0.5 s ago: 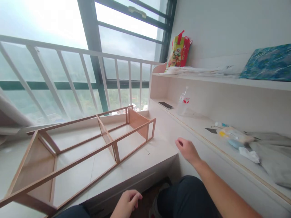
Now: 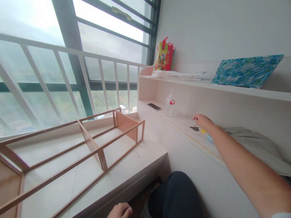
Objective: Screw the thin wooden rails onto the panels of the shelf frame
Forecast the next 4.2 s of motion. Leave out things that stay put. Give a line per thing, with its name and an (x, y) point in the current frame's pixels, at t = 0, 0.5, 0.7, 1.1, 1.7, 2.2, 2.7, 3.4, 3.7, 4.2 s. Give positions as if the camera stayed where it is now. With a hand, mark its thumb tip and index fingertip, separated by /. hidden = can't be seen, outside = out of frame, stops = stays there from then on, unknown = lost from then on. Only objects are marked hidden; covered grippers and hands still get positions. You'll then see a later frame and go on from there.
wooden shelf frame: (92, 147) (92, 147) (92, 147) (92, 147) (92, 147) (92, 147) (92, 147) (89, 150) (88, 154) (86, 157)
small metal screw: hidden hidden (190, 119) (158, 151) (137, 162) (145, 161) (143, 162) (140, 163) (138, 163) (111, 176)

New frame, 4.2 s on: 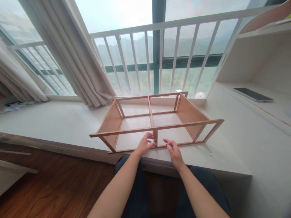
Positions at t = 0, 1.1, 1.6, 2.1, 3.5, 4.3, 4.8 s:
small metal screw: (165, 144) (153, 148) (153, 147) (153, 148) (154, 147) (158, 154) (158, 154)
left hand: (156, 144)/(153, 137) (158, 144)/(155, 137) (158, 144)/(155, 137) (158, 145)/(155, 138) (158, 145)/(155, 138) (154, 150)/(154, 144) (155, 148)/(155, 148)
right hand: (168, 145)/(167, 147) (157, 151)/(158, 152) (158, 151)/(158, 153) (158, 150)/(159, 151) (157, 150)/(159, 152) (189, 144)/(188, 146) (215, 151)/(218, 151)

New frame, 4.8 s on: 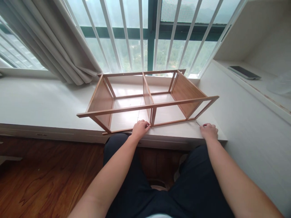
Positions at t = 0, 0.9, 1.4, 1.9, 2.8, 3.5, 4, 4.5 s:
wooden shelf frame: (148, 99) (148, 99) (154, 100) (158, 103) (158, 102) (158, 102) (158, 105) (160, 104)
silver hex key: (199, 124) (200, 126) (208, 128) (212, 134) (182, 139) (164, 131) (164, 135) (163, 145)
left hand: (149, 126)/(150, 126) (151, 127)/(151, 128) (154, 129)/(154, 130) (156, 132)/(155, 133) (156, 131)/(156, 129) (156, 132)/(158, 129) (155, 135)/(157, 133) (156, 135)/(154, 136)
right hand: (202, 126)/(204, 126) (202, 128)/(203, 129) (208, 130)/(207, 131) (212, 134)/(211, 135) (183, 140)/(180, 138) (168, 142)/(165, 128) (169, 146)/(165, 132) (164, 147)/(166, 142)

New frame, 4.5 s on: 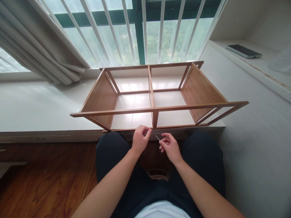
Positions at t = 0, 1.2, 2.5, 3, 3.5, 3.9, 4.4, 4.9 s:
silver hex key: (158, 139) (155, 135) stops
left hand: (151, 129)/(150, 130) (157, 135)/(157, 136) (157, 133)/(154, 136) (157, 133)/(155, 138) (156, 134)/(156, 135) stops
right hand: (160, 140)/(162, 135) (156, 140)/(157, 137) (154, 138)/(152, 141) (155, 137)/(153, 143) (154, 138)/(154, 142) (155, 138)/(155, 142) (155, 136)/(153, 141) (155, 136)/(152, 142)

